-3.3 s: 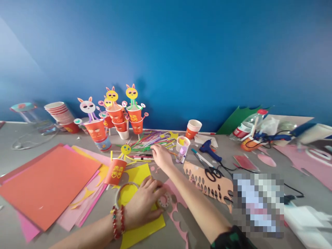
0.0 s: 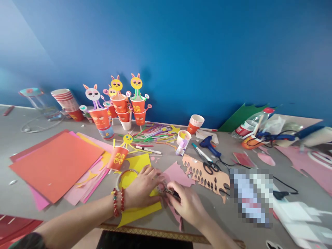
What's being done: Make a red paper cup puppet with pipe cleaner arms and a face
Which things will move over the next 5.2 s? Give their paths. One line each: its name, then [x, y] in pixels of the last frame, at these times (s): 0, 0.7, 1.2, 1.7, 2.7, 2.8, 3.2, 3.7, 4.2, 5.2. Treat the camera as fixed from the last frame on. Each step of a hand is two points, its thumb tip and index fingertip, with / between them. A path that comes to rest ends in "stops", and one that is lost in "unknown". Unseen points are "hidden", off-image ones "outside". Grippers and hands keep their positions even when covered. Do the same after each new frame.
black and white pen: [173, 193] [181, 187] [177, 189] [212, 204] [187, 174] [208, 164] [198, 171] [190, 171] [176, 178] [174, 183]
left hand: [161, 195]/[167, 181] [161, 194]/[164, 183] [168, 182]/[164, 181] [146, 156]/[143, 160] [165, 178]/[169, 176] [161, 172]/[157, 174] [156, 185]/[160, 171] [162, 194]/[164, 181] stops
right hand: [170, 193]/[166, 192] [178, 188]/[174, 185] [175, 190]/[168, 171] [209, 204]/[202, 179] [176, 169]/[178, 177] [200, 160]/[199, 167] [204, 173]/[199, 166] [185, 183]/[177, 175] [167, 181]/[167, 187] [166, 182]/[165, 186]

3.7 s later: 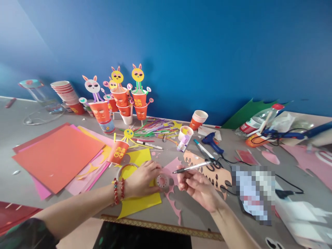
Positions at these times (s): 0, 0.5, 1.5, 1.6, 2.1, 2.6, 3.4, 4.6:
black and white pen: [192, 167] [177, 174] [174, 178] [174, 179] [175, 177] [173, 175] [171, 173] [170, 169]
right hand: [186, 179]/[178, 171] [167, 176]/[167, 182] [167, 177]/[165, 181] [167, 178]/[166, 181] [167, 177]/[167, 183] [166, 176]/[166, 182] [165, 177]/[166, 183] [165, 175]/[166, 180]

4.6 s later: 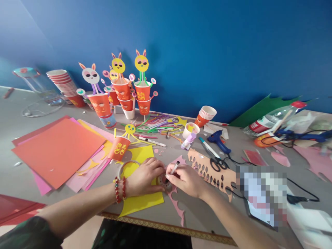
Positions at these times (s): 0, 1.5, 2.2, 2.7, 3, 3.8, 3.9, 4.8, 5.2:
black and white pen: [174, 169] [176, 184] [167, 167] [193, 176] [182, 188] [179, 188] stops
small clear tape roll: [163, 180] [163, 181] [163, 181] [165, 179] [162, 164] [162, 166] [163, 166] [164, 170] [164, 170]
pink paper with round cutouts: [178, 163] [178, 163] [178, 163] [178, 163] [178, 163] [173, 175] [174, 175] [176, 172] [178, 170]
left hand: [166, 189]/[167, 175] [166, 190]/[167, 175] [166, 190]/[165, 175] [165, 190]/[168, 174] [160, 167]/[163, 159] [161, 169]/[162, 160] [162, 170]/[162, 161] [162, 177]/[165, 160] [163, 176]/[166, 158]
right hand: [168, 175]/[169, 180] [169, 180]/[168, 185] [166, 173]/[167, 179] [185, 171]/[177, 165] [181, 185]/[173, 179] [175, 191]/[172, 181] [175, 190]/[172, 179] [176, 189]/[171, 176] [175, 189]/[172, 176]

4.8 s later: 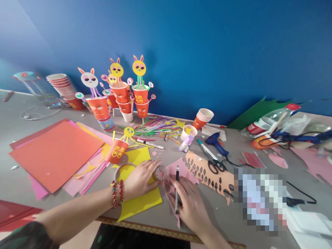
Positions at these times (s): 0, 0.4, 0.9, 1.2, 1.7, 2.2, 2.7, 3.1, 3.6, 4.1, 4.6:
black and white pen: [177, 190] [177, 190] [177, 190] [178, 190] [178, 189] [178, 189] [178, 188] [178, 188] [178, 189] [177, 189] [186, 178]
left hand: [159, 180]/[163, 162] [160, 179]/[164, 161] [162, 179]/[165, 160] [162, 180]/[165, 161] [162, 179]/[165, 161] [162, 178]/[165, 159] [162, 178]/[166, 159] [163, 178]/[167, 158] [163, 178]/[167, 157] [164, 179]/[168, 166] [163, 180]/[167, 157]
right hand: [173, 193]/[169, 179] [173, 192]/[169, 179] [173, 192]/[169, 179] [173, 192]/[170, 179] [172, 190]/[170, 178] [173, 190]/[170, 178] [173, 190]/[170, 179] [173, 190]/[170, 179] [174, 190]/[170, 179] [174, 191]/[170, 179] [180, 174]/[176, 175]

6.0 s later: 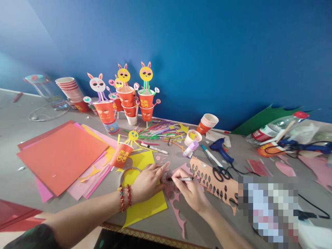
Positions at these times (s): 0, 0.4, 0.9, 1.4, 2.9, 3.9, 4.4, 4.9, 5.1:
black and white pen: [182, 179] [184, 175] [180, 182] [175, 178] [171, 167] [167, 166] [177, 169] [194, 199] [200, 206]
small clear tape roll: [167, 178] [167, 178] [167, 178] [166, 177] [168, 179] [166, 179] [168, 178] [165, 168] [164, 174]
left hand: [166, 186]/[170, 164] [168, 187]/[171, 163] [166, 185]/[171, 163] [166, 185]/[170, 165] [168, 187]/[170, 167] [164, 185]/[168, 161] [164, 184]/[169, 160] [161, 171]/[160, 150] [161, 176]/[162, 152]
right hand: [175, 177]/[175, 184] [177, 172]/[178, 181] [175, 179]/[174, 185] [172, 175]/[172, 181] [170, 168]/[173, 172] [168, 170]/[170, 175] [174, 169]/[176, 176] [190, 193]/[182, 184] [194, 195]/[185, 186]

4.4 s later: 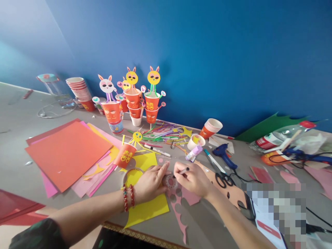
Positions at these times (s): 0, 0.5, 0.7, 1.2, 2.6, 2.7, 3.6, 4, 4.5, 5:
black and white pen: [182, 172] [198, 203] [204, 211] [209, 216] [175, 161] [175, 161] [175, 161] hidden hidden hidden
small clear tape roll: [171, 181] [169, 170] [168, 176] [182, 154] [181, 156] [181, 156] [181, 156] hidden hidden hidden
pink paper with round cutouts: [182, 192] [182, 192] [182, 192] [182, 192] [182, 192] [186, 193] [189, 194] [183, 190] [173, 170] [167, 168]
black-handled scissors: [222, 177] [222, 177] [222, 177] [222, 177] [222, 177] [222, 177] [221, 174] [220, 176] [228, 185] [202, 173]
left hand: [166, 187]/[172, 162] [164, 173]/[163, 152] [164, 179]/[165, 154] [178, 157]/[182, 144] [171, 173]/[171, 177] [172, 176]/[173, 178] [172, 177]/[172, 181] [164, 178]/[168, 169] [161, 174]/[162, 174] [159, 178]/[164, 181]
right hand: [177, 172]/[179, 179] [193, 197]/[184, 188] [196, 199]/[188, 189] [200, 203]/[191, 192] [199, 183]/[195, 173] [197, 185]/[195, 172] [219, 178]/[217, 177] [224, 179]/[223, 180] [222, 192]/[215, 188] [188, 177]/[193, 175]

